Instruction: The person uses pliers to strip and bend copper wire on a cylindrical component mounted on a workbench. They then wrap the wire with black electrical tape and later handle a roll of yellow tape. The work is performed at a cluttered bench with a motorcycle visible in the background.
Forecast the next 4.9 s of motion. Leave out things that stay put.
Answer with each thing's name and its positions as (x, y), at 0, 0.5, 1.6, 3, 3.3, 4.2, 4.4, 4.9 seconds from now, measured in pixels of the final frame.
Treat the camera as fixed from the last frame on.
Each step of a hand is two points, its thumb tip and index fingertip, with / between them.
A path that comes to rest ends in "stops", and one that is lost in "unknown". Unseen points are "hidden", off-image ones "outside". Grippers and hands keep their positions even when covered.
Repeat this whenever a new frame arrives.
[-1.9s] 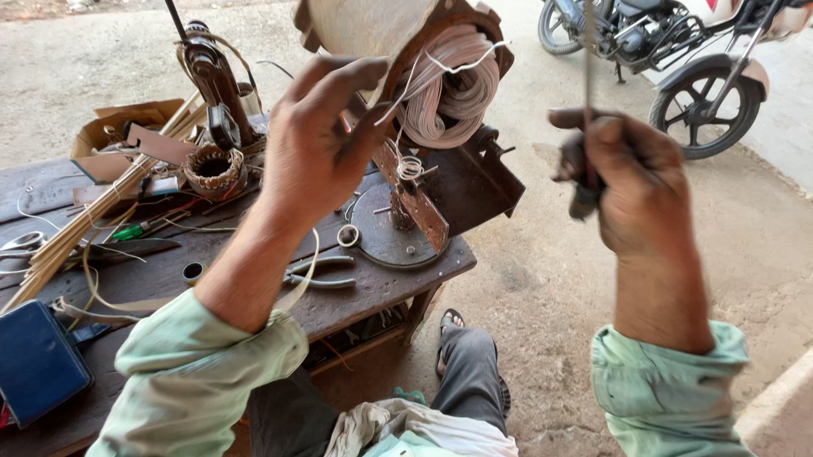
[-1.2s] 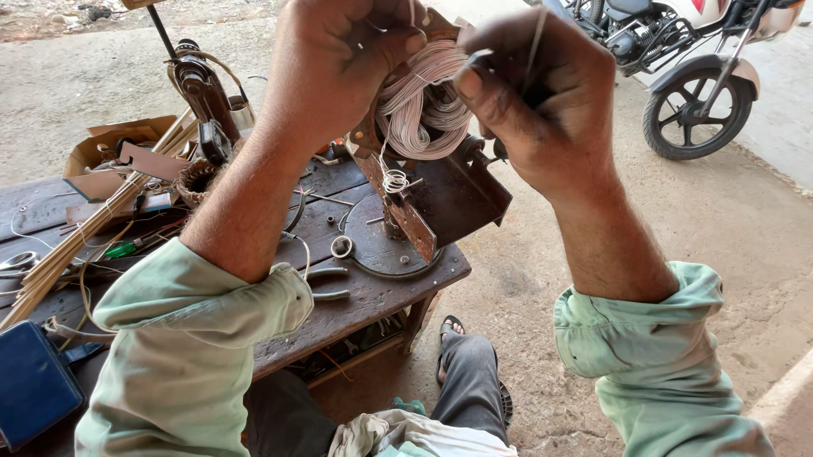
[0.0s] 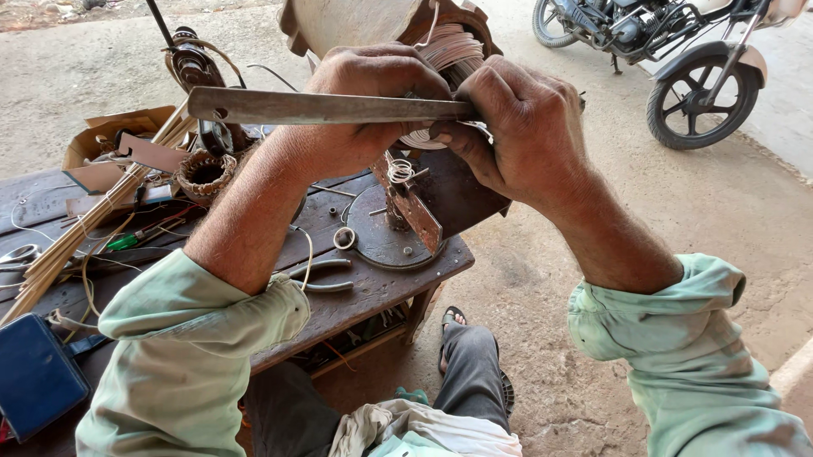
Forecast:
long knife with black handle: (406, 109) (495, 158) (473, 240) (487, 137) (492, 114) (595, 101) (472, 101) (477, 82)
white insulated wire end: (464, 123) (454, 142) (471, 145) (478, 136) (474, 137) (481, 91) (472, 88) (466, 101)
left hand: (433, 114)/(441, 102) (440, 125)/(442, 111) (458, 132)/(455, 118) (449, 127)/(460, 111) (450, 130)/(458, 115) (458, 98)/(465, 91) (446, 100)/(449, 89) (454, 105)/(459, 96)
right hand: (427, 133)/(470, 105) (464, 182)/(505, 161) (498, 192)/(522, 202) (509, 149)/(561, 121) (485, 85)/(518, 95) (601, 163)/(540, 119) (521, 140)/(483, 99) (464, 119)/(488, 90)

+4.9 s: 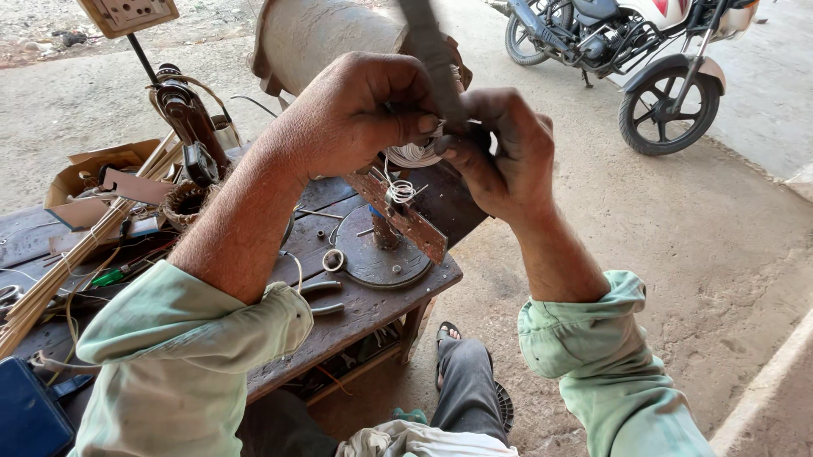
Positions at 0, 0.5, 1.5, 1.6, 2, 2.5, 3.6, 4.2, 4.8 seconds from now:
long knife with black handle: (451, 108) (464, 115) (438, 112) (482, 119) (452, 138) (641, 151) (449, 122) (514, 136) (505, 214)
white insulated wire end: (442, 124) (458, 119) (465, 115) (454, 120) (466, 121) (459, 125) (453, 153) (454, 148) (450, 146)
left hand: (431, 129)/(435, 121) (432, 127)/(431, 122) (430, 127)/(432, 115) (427, 131)/(433, 120) (434, 132)/(444, 115) (439, 128)/(437, 118) (430, 142)/(436, 131) (426, 145)/(431, 130) (425, 145)/(427, 132)
right hand: (441, 142)/(462, 114) (472, 142)/(470, 123) (457, 142)/(461, 129) (510, 135)/(505, 120) (478, 168)/(483, 126) (653, 112)/(637, 100) (437, 151)/(462, 118) (476, 170)/(516, 118) (486, 218)/(502, 179)

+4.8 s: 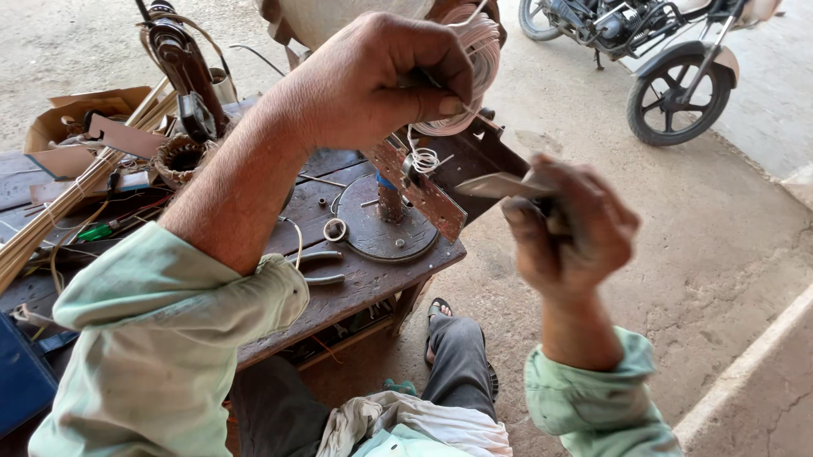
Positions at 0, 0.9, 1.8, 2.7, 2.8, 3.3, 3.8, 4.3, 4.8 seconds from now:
long knife with black handle: (533, 193) (670, 87) (595, 120) (597, 76) (598, 72) (539, 81) (503, 76) (504, 117) (517, 94)
white insulated wire end: (478, 114) (478, 100) (416, 45) hidden hidden hidden hidden hidden hidden
white insulated wire end: (475, 14) (475, 14) (475, 14) (465, 36) (464, 38) (477, 80) (474, 87) (468, 113) (467, 112)
left hand: (450, 112)/(454, 97) (455, 106)/(457, 92) (403, 65)/(406, 54) (466, 127)/(446, 51) (454, 49)/outside (453, 83)/(482, 58) (459, 82)/(469, 62) (446, 101)/(456, 83) (438, 98)/(451, 79)
right hand: (513, 195)/(535, 154) (655, 103)/(651, 85) (593, 149)/(589, 134) (601, 100)/(604, 83) (609, 108)/(607, 79) (480, 117)/(535, 87) (453, 100)/(501, 69) (472, 149)/(517, 123) (471, 114)/(524, 91)

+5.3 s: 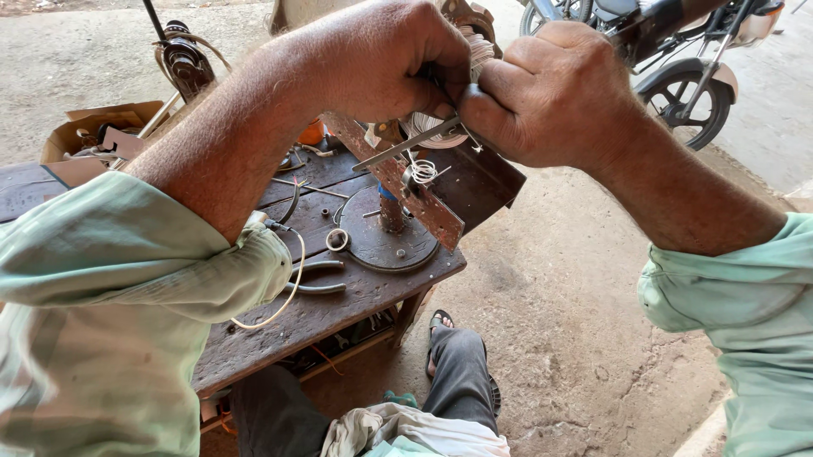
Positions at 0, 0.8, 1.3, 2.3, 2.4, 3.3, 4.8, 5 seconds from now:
long knife with black handle: (495, 102) (508, 121) (473, 112) (457, 89) (459, 87) (484, 97) (540, 102) (554, 99)
white insulated wire end: (466, 131) (466, 112) (463, 111) (483, 82) (487, 80) (498, 82) (486, 101) (483, 103)
left hand: (443, 116)/(462, 95) (446, 105)/(452, 90) (443, 101)/(457, 85) (456, 87)/(458, 69) (454, 90)/(473, 78) (457, 94)/(471, 87) (458, 99)/(451, 82) (461, 101)/(455, 85)
right hand: (478, 102)/(503, 106) (462, 154)/(516, 125) (447, 122)/(477, 120) (452, 103)/(475, 70) (453, 101)/(478, 69) (485, 117)/(514, 73) (525, 115)/(550, 72) (519, 127)/(555, 74)

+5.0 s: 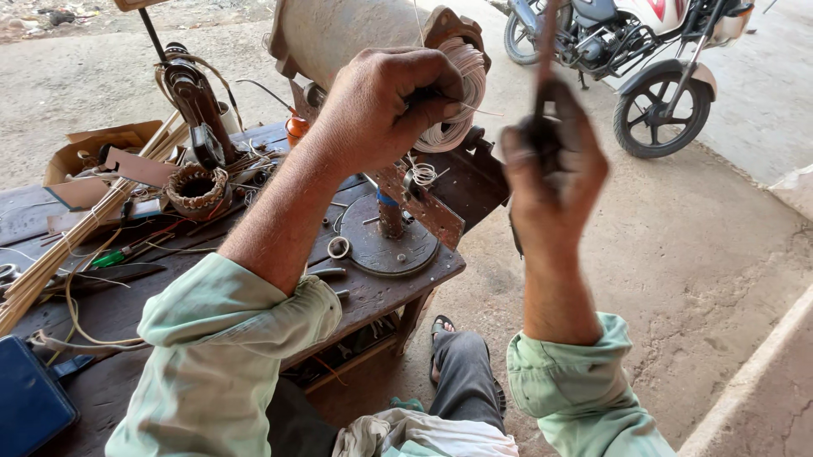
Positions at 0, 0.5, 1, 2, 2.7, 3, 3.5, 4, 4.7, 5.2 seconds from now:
long knife with black handle: (542, 102) (553, 118) (495, 108) (562, 136) (574, 143) (511, 116) (474, 94) (505, 108) (531, 107) (599, 113)
white insulated wire end: (475, 109) (466, 116) (456, 125) (457, 125) (456, 121) (454, 98) (465, 81) (487, 90) (485, 98) (481, 103)
left hand: (455, 108)/(448, 93) (450, 115)/(457, 94) (434, 124)/(448, 109) (442, 123)/(461, 117) (450, 123)/(459, 108) (458, 105)/(466, 95) (478, 106)/(474, 94) (460, 102)/(453, 87) stops
right hand: (511, 130)/(542, 79) (523, 136)/(545, 114) (451, 137)/(506, 112) (521, 148)/(565, 137) (525, 172)/(551, 139) (500, 139)/(499, 103) (459, 113)/(472, 86) (510, 123)/(524, 88) (539, 105)/(534, 77) (568, 128)/(567, 94)

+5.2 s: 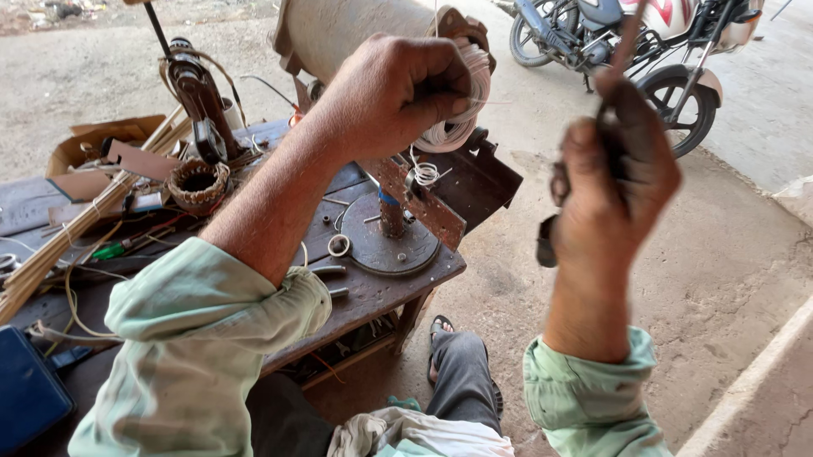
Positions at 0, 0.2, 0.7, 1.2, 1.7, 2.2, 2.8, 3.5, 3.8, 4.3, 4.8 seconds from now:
long knife with black handle: (603, 114) (465, 269) (369, 247) (381, 250) (399, 250) stops
white insulated wire end: (436, 19) (436, 19) (436, 19) (416, 76) (401, 122) (400, 114) (402, 77) (409, 110) (427, 94) (407, 80) (422, 90)
white insulated wire end: (485, 103) (478, 80) (460, 76) (460, 76) (460, 76) (448, 82) (440, 122) (416, 116) (427, 102) (412, 87) (424, 96)
left hand: (462, 104)/(461, 88) (466, 84)/(478, 70) (397, 44)/outside unknown
right hand: (572, 130)/(572, 94) (449, 269)/(435, 245) (331, 234)/(309, 227) (343, 247)/(323, 225) (414, 233)/(439, 239) (464, 91)/(467, 89) (458, 144)/(458, 150) (416, 138)/(421, 108) (419, 135)/(433, 99) (434, 75)/(440, 72) outside/(517, 18)

